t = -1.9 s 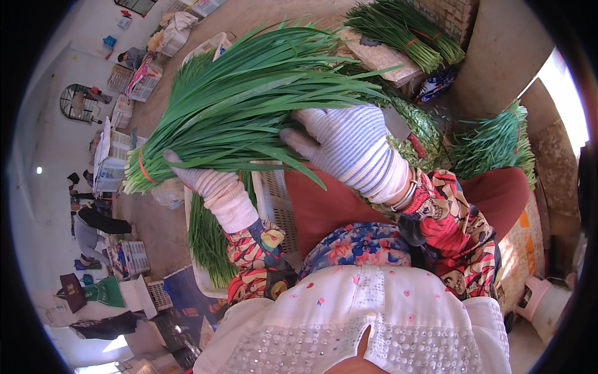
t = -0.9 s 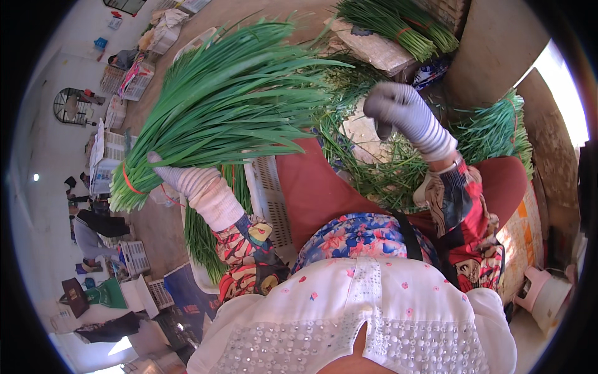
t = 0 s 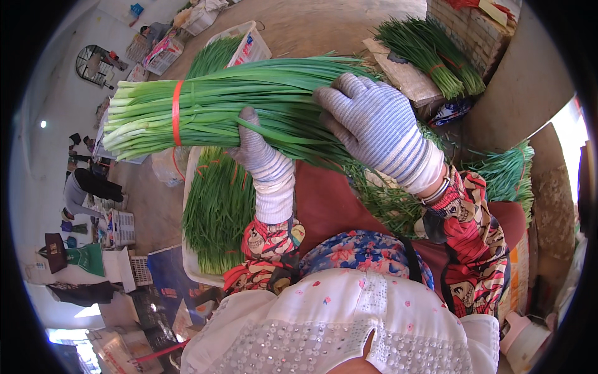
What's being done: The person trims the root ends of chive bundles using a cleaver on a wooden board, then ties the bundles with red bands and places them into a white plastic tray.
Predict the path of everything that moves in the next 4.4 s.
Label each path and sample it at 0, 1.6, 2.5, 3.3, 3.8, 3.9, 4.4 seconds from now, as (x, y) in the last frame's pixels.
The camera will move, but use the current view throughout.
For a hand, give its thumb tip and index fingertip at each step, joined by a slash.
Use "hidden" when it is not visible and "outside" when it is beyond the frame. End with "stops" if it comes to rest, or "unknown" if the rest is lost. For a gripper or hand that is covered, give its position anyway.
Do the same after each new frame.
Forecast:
chive bundle tied with a red band: (238, 106) (412, 68) (304, 80) (144, 222) (239, 164) (238, 151) (264, 178)
left hand: (250, 108)/(238, 92) (399, 139)/(387, 70) (308, 94)/(299, 76) (137, 220)/(127, 211) (222, 164)/(227, 149) (225, 153)/(241, 145) (249, 224)/(262, 209)
right hand: (329, 118)/(325, 97) (417, 30)/outside (332, 128)/(323, 61) (304, 131)/(306, 148) (236, 99)/(231, 118) (248, 120)/(253, 119) (254, 177)/(257, 177)

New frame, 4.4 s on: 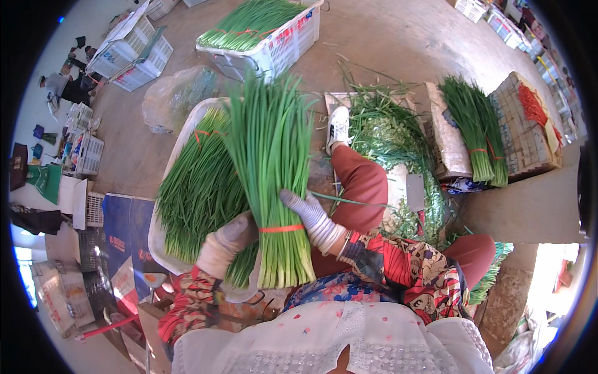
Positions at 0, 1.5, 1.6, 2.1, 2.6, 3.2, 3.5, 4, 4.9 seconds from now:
chive bundle tied with a red band: (276, 182) (256, 214) (251, 216) (250, 208) stops
left hand: (238, 223)/(261, 215) (259, 245)/(239, 224) (256, 247)/(235, 225) (246, 261)/(228, 216) (269, 220)/(272, 200) stops
right hand: (281, 193)/(276, 186) (285, 149)/(297, 133) (292, 161)/(300, 142) (272, 209)/(263, 192) (279, 174)/(274, 163) (270, 144)/(263, 130) (256, 156)/(254, 144) (321, 120)/(324, 111) (283, 133)/(282, 127)

